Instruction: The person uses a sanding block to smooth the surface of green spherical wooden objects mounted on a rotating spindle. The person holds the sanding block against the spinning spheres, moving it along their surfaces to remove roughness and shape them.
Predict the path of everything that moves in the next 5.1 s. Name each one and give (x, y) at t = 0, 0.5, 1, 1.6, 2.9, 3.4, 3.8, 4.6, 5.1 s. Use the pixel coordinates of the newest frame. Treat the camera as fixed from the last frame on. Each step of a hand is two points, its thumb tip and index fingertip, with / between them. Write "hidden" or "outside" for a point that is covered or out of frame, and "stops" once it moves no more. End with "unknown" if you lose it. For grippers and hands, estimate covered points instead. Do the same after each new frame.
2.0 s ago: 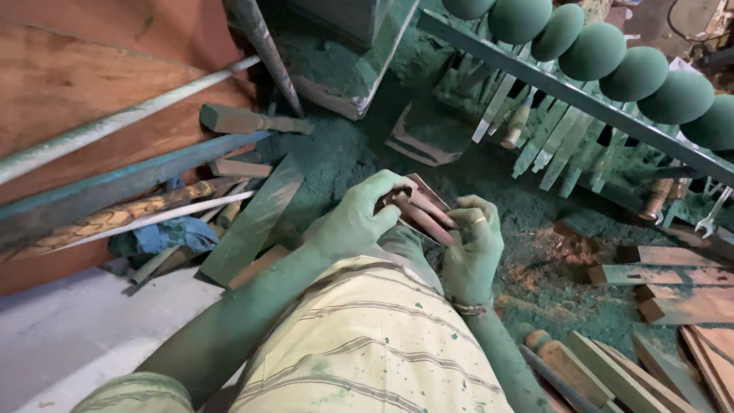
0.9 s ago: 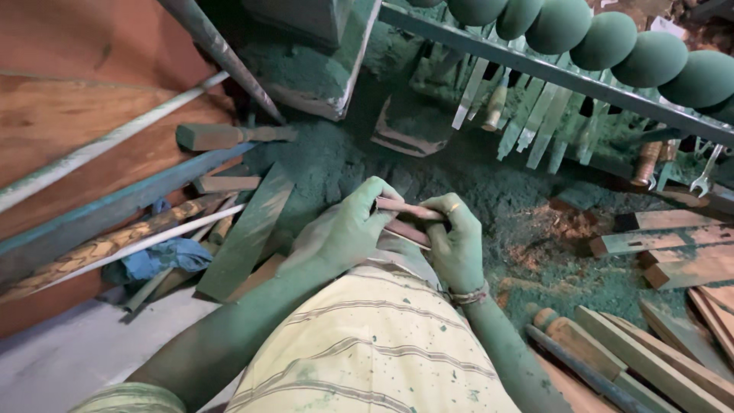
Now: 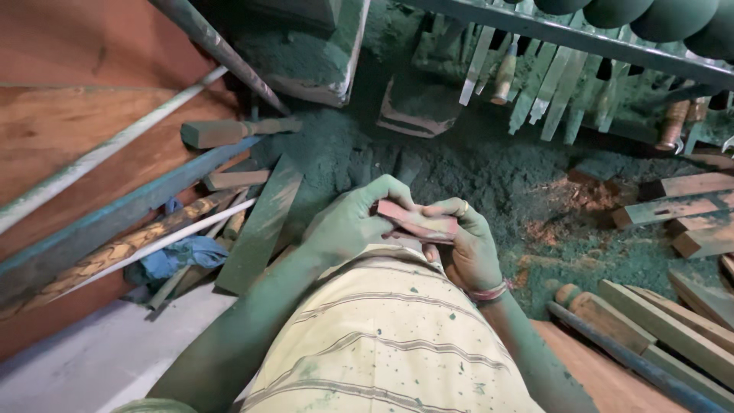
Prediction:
folded reddish-brown sandpaper: (416, 221) (415, 231) (406, 179) (385, 100) (366, 4) (385, 13) (383, 16) (393, 23) (388, 23)
left hand: (396, 222)/(407, 210) (397, 251)/(408, 223) (380, 176)/(381, 167) (366, 109)/(375, 92) outside/(366, 6) (387, 6)/(384, 1) (389, 11)/(387, 7) (395, 17)/(393, 14) (395, 22)/(391, 11)
right hand: (438, 221)/(434, 212) (435, 222)/(432, 217) (433, 189)/(411, 171) (398, 102)/(397, 90) (423, 119)/(418, 115) (455, 115)/(456, 109) (464, 103)/(482, 93) (468, 101)/(468, 105) (467, 102)/(468, 105)

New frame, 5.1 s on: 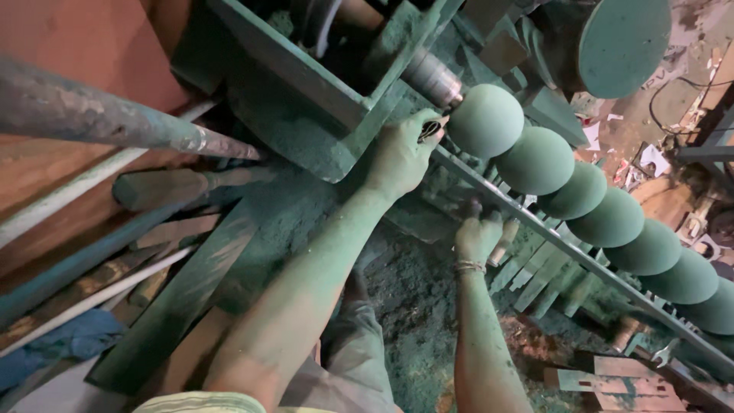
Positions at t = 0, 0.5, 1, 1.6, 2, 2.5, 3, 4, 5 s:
folded reddish-brown sandpaper: (434, 128) (433, 127) (431, 119) (426, 125) (441, 120) (439, 126) (434, 129) (445, 123) (449, 128)
left hand: (441, 132)/(441, 117) (445, 129)/(444, 114) (442, 122)/(445, 110) (431, 129)/(438, 112) (451, 118)/(457, 103) (442, 124)/(440, 115) (441, 125)/(442, 128) (455, 126)/(454, 114) (460, 131)/(453, 122)

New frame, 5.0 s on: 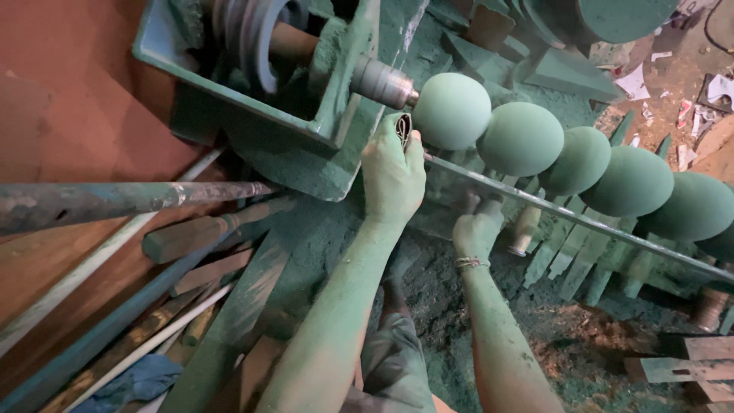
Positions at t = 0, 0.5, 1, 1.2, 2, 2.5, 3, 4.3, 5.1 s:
folded reddish-brown sandpaper: (405, 131) (400, 129) (407, 135) (407, 136) (426, 153) (404, 128) (418, 143) (417, 160) (482, 143)
left hand: (416, 131)/(409, 123) (411, 131)/(412, 130) (420, 135)/(417, 134) (421, 137)/(417, 137) (431, 151)/(431, 151) (414, 132)/(410, 129) (432, 144)/(427, 143) (415, 157)/(417, 141) (510, 99)/(520, 81)
right hand: (474, 192)/(482, 194) (473, 193)/(479, 195) (474, 192)/(480, 191) (475, 192)/(479, 190) (471, 193)/(477, 197) (473, 196)/(475, 192) (472, 194)/(476, 195) (469, 204)/(486, 199) (418, 183)/(490, 150)

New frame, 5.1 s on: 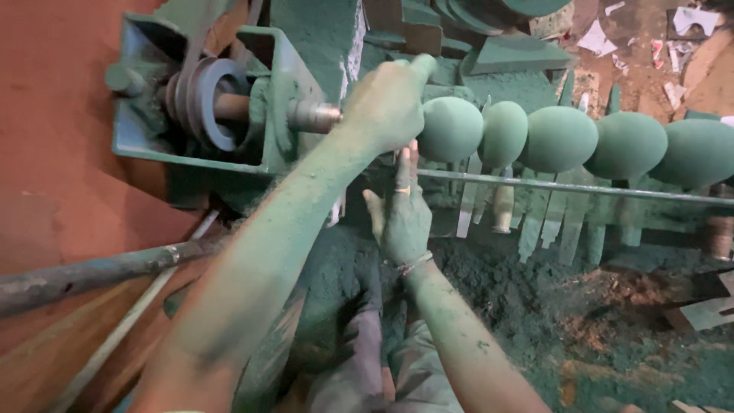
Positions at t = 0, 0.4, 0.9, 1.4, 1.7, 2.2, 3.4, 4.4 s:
folded reddish-brown sandpaper: (406, 145) (403, 145) (400, 131) (386, 131) (403, 153) (395, 136) (421, 156) (416, 145)
left hand: (415, 98)/(420, 80) (413, 106)/(423, 85) (398, 117)/(414, 99) (389, 120)/(396, 100) (410, 116)/(419, 99) (392, 122)/(399, 102) (426, 109)/(433, 90) (427, 116)/(423, 105)
right hand: (365, 195)/(413, 149) (358, 197)/(406, 149) (365, 197)/(381, 156) (362, 200)/(377, 157) (352, 205)/(404, 156) (356, 204)/(378, 155) (420, 164)/(424, 153) (417, 163)/(415, 159)

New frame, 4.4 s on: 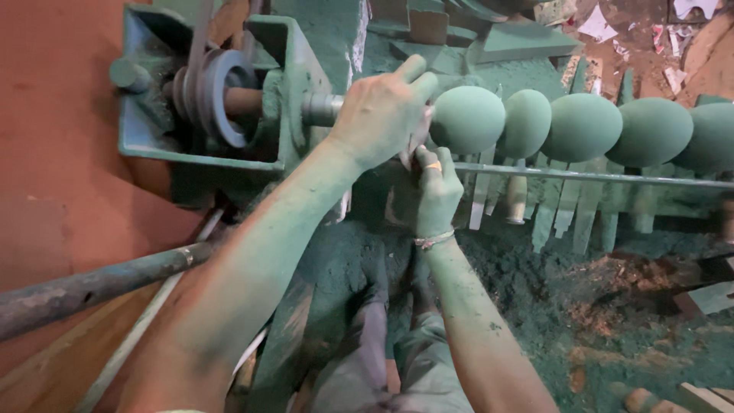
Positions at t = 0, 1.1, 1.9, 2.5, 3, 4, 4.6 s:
folded reddish-brown sandpaper: (417, 138) (410, 138) (366, 311) (369, 152) (387, 132) (450, 128) (396, 126)
left hand: (428, 109)/(424, 97) (412, 116)/(412, 99) (392, 150)/(392, 87) (341, 126)/(344, 113) (370, 114)/(369, 95) (440, 110)/(451, 82) (384, 117)/(384, 89)
right hand: (417, 156)/(416, 152) (410, 164)/(409, 152) (386, 333)/(385, 320) (388, 179)/(389, 174) (393, 159)/(402, 161) (430, 150)/(443, 155) (402, 156)/(410, 164)

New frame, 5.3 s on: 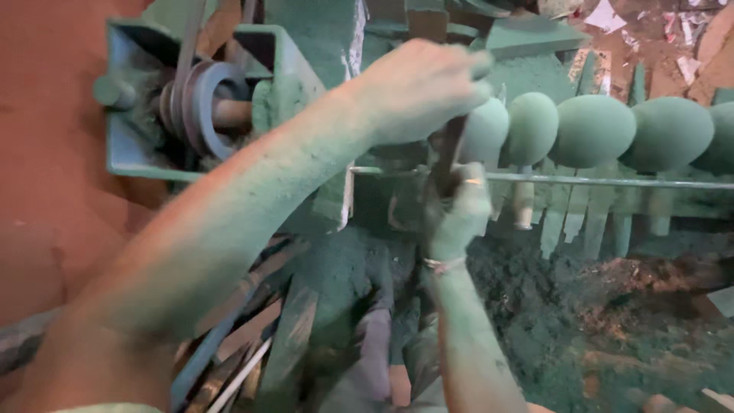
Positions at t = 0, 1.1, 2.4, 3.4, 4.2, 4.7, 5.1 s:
folded reddish-brown sandpaper: (448, 149) (466, 136) (559, 92) (485, 104) (430, 134) (446, 134) (473, 131)
left hand: (458, 107)/(470, 99) (454, 134)/(468, 100) (559, 13)/(533, 44) (446, 88)/(446, 86) (430, 99)/(433, 97) (437, 119)/(440, 92) (462, 113)/(485, 88)
right hand: (440, 168)/(448, 175) (457, 163)/(469, 172) (508, 144)/(522, 150) (478, 137)/(488, 138) (435, 159)/(431, 158) (437, 154)/(449, 161) (456, 153)/(474, 160)

